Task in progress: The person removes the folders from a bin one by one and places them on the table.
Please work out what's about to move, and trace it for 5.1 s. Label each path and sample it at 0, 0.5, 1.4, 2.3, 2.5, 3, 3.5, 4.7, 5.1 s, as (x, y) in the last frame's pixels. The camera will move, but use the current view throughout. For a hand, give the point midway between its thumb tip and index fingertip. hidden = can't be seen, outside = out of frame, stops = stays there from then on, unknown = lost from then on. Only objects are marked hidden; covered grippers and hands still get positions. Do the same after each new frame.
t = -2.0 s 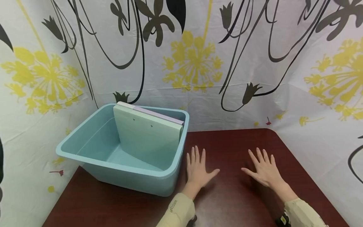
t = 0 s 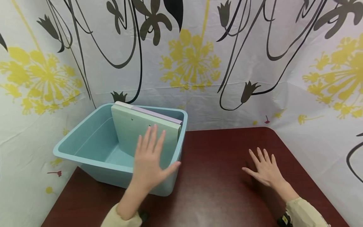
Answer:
left hand: (175, 146) (129, 147) (87, 156) stops
right hand: (251, 160) (251, 160) (242, 154) (218, 141) (214, 139) (201, 134) (190, 122) (165, 126) (163, 129)

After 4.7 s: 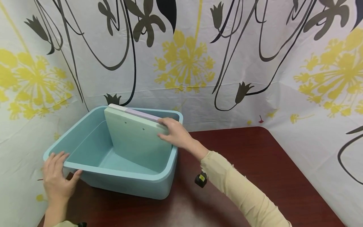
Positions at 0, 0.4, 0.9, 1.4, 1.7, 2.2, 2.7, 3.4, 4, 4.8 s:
mint green folder: (139, 139) (139, 139) (137, 138) (133, 130) (134, 121) (142, 105) (151, 96) (171, 87) (193, 84) (224, 96)
right hand: (160, 128) (158, 131) (158, 128) (162, 118) (168, 113) (184, 107) (198, 105) (221, 109) (246, 111) (274, 122)

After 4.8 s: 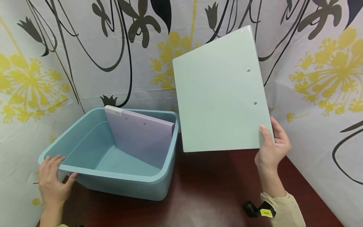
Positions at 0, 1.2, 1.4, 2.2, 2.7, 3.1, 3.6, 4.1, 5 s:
mint green folder: (220, 96) (217, 135) (215, 139) (209, 154) (205, 157) (204, 158) (204, 160) stops
right hand: (269, 121) (260, 149) (257, 154) (245, 162) (240, 164) (239, 165) (238, 167) stops

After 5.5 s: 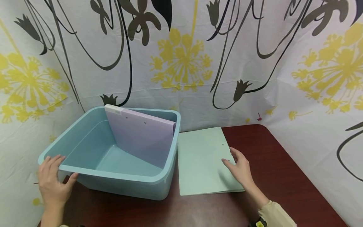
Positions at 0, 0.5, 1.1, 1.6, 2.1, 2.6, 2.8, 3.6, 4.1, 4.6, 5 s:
lavender folder: (140, 136) (140, 136) (140, 136) (140, 136) (140, 136) (140, 136) (139, 136) (139, 136) (137, 126) (138, 112) (145, 98)
right hand: (230, 154) (217, 142) (203, 124) (185, 120) (169, 118) (162, 117) (159, 120) (157, 122) (160, 112) (173, 103) (188, 98)

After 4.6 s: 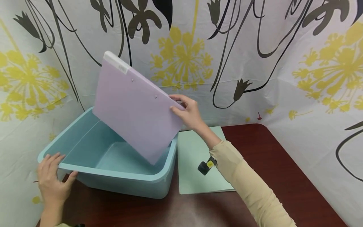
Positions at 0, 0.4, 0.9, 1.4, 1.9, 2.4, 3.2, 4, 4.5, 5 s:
lavender folder: (138, 111) (146, 97) (161, 85) (190, 77) (218, 80) (237, 96) (246, 120) (255, 139) (255, 148) (254, 151)
right hand: (173, 102) (188, 97) (211, 95) (243, 95) (268, 100) (282, 112) (288, 131) (296, 147) (296, 153) (294, 156)

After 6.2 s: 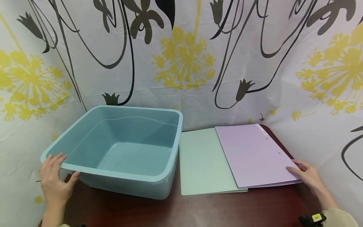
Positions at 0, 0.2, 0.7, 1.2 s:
right hand: (293, 165) (293, 165) (292, 165) (285, 155)

